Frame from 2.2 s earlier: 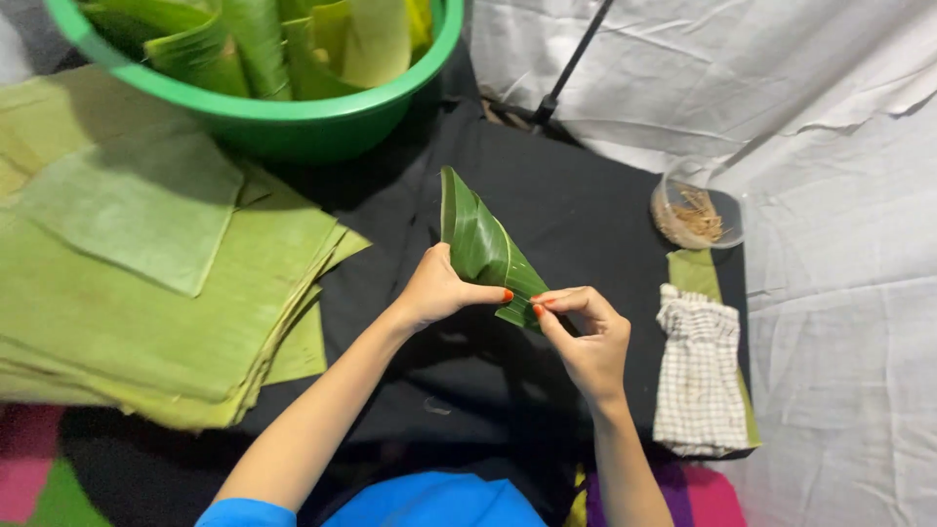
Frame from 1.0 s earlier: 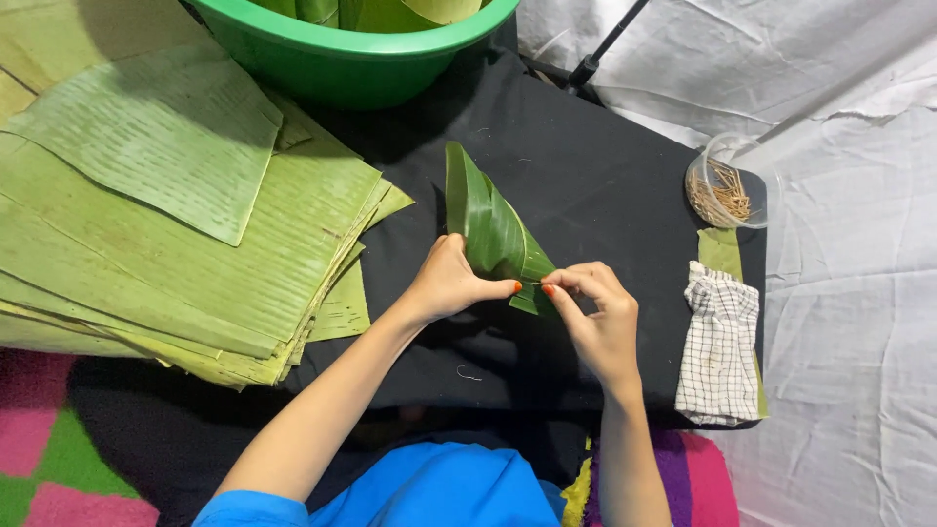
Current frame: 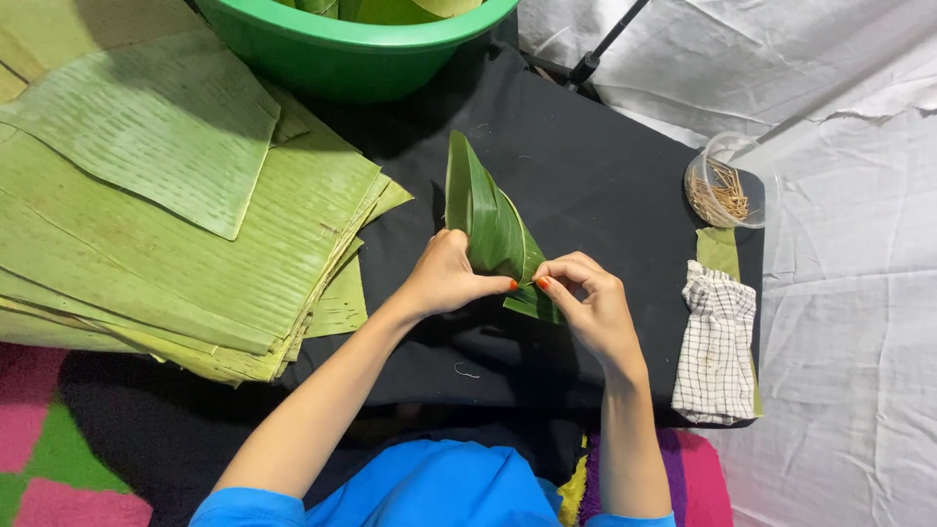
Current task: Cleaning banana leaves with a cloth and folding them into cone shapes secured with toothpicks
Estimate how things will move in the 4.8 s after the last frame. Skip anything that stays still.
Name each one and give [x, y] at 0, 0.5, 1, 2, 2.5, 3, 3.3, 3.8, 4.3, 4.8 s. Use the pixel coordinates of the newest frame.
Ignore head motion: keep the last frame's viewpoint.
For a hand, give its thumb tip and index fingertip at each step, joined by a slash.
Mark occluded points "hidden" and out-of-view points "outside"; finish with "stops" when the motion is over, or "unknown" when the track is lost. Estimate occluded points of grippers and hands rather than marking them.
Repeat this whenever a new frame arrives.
banana leaf cone: [493, 231] [495, 239] [498, 238] [519, 215] [523, 216] [528, 213] [519, 208] [512, 202] [510, 200] [518, 198]
wooden toothpick: [529, 283] [529, 285] [536, 278] [541, 266] [544, 260] [547, 260] [542, 257] [547, 267] [532, 267] [533, 264]
left hand: [514, 290]/[499, 269] [515, 293]/[502, 269] [530, 303]/[511, 264] [535, 277]/[515, 228] [531, 275]/[519, 217] [528, 273]/[519, 218] [531, 273]/[519, 218] [530, 266]/[516, 215] [523, 259]/[520, 223] [523, 266]/[520, 222]
right hand: [537, 280]/[533, 278] [538, 285]/[534, 284] [544, 278]/[540, 274] [545, 260]/[544, 258] [551, 261]/[546, 261] [558, 261]/[552, 258] [551, 261]/[545, 260] [565, 272]/[559, 268] [543, 269]/[538, 267] [537, 264]/[533, 264]

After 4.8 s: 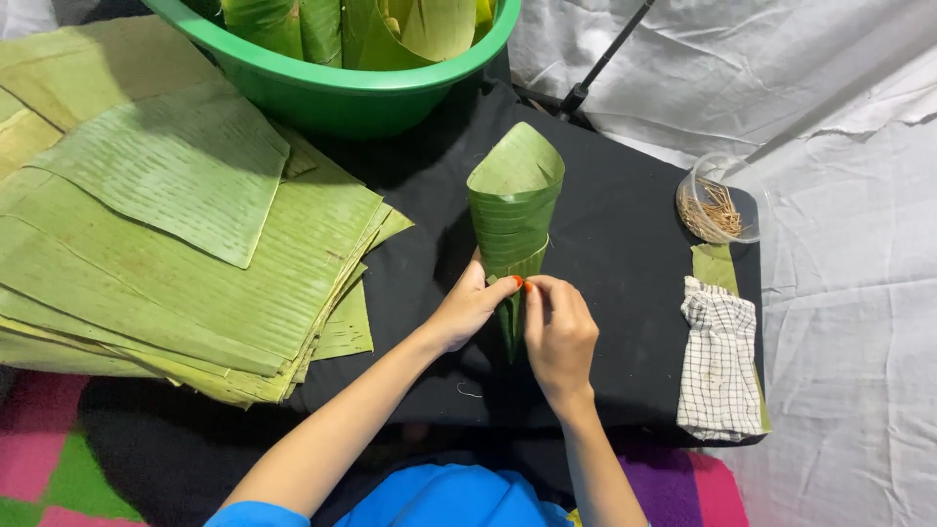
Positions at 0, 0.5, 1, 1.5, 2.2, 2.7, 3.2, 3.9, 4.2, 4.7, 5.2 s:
banana leaf cone: [514, 221] [514, 220] [517, 219] [517, 220] [513, 217] [506, 216] [522, 214] [514, 234] [508, 228] [509, 239] [524, 243]
left hand: [521, 285]/[518, 244] [514, 287]/[519, 248] [516, 288]/[520, 255] [520, 292]/[521, 255] [522, 288]/[522, 249] [528, 287]/[523, 242] [520, 232]/[446, 153] [507, 248]/[501, 217] [494, 237]/[488, 235] [492, 242]/[485, 224] [486, 238]/[477, 221]
right hand: [534, 283]/[530, 283] [538, 279]/[530, 279] [544, 275]/[532, 275] [535, 277]/[525, 277] [529, 281]/[530, 276] [534, 281]/[536, 276] [539, 301]/[564, 251] [537, 310]/[564, 272] [552, 299]/[576, 263] [564, 298]/[578, 275] [590, 298]/[595, 284]

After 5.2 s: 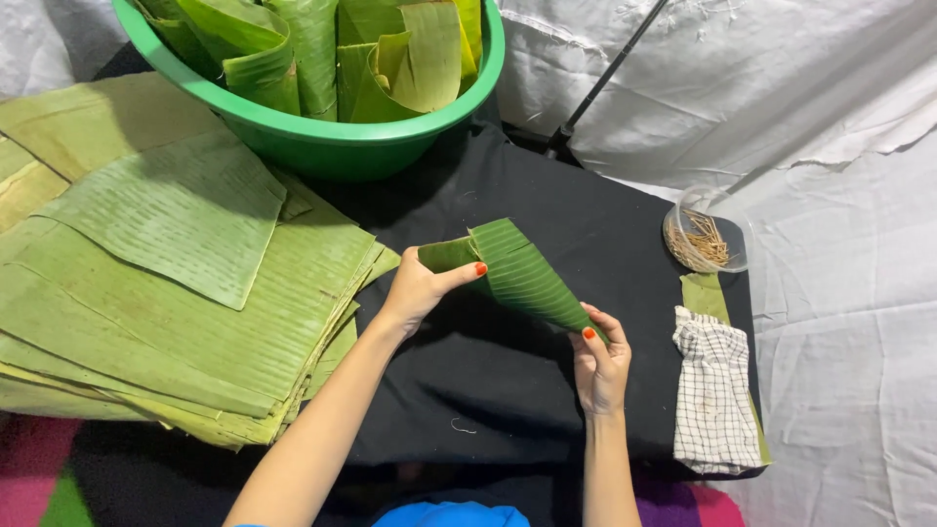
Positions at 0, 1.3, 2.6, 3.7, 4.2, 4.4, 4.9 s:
banana leaf cone: [520, 275] [532, 272] [500, 273] [521, 277] [527, 278] stops
left hand: [482, 272]/[473, 256] [485, 299]/[496, 279] [490, 290]/[485, 277] [489, 274]/[483, 257] [474, 267]/[475, 252] [472, 269]/[477, 256] [457, 279]/[472, 271]
right hand: [587, 327]/[591, 313] [596, 332]/[614, 328] [570, 334]/[582, 327] [574, 329]/[589, 313] [575, 329]/[599, 320] [591, 330]/[632, 311] [598, 345]/[620, 342]

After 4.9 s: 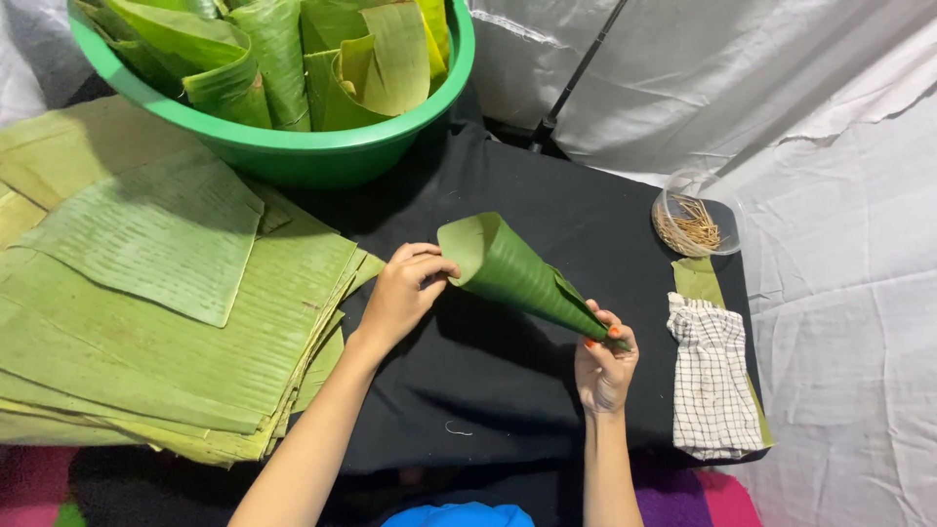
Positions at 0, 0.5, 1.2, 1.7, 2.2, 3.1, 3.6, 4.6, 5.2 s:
banana leaf cone: [515, 272] [523, 276] [487, 255] [487, 264] [426, 196] outside outside outside outside
left hand: [442, 282]/[456, 273] [458, 287]/[463, 277] [432, 253]/[450, 237] [471, 320]/[445, 213] [416, 289]/[352, 185] outside [218, 62]/outside [133, 315]/[49, 279] [194, 394]/[113, 307]
right hand: [588, 339]/[609, 335] [579, 331]/[600, 306] [559, 335]/[564, 322] [521, 355]/[531, 316] [433, 301]/[430, 266] outside [219, 41]/[212, 2] [343, 302]/[352, 272] [338, 308]/[341, 297]

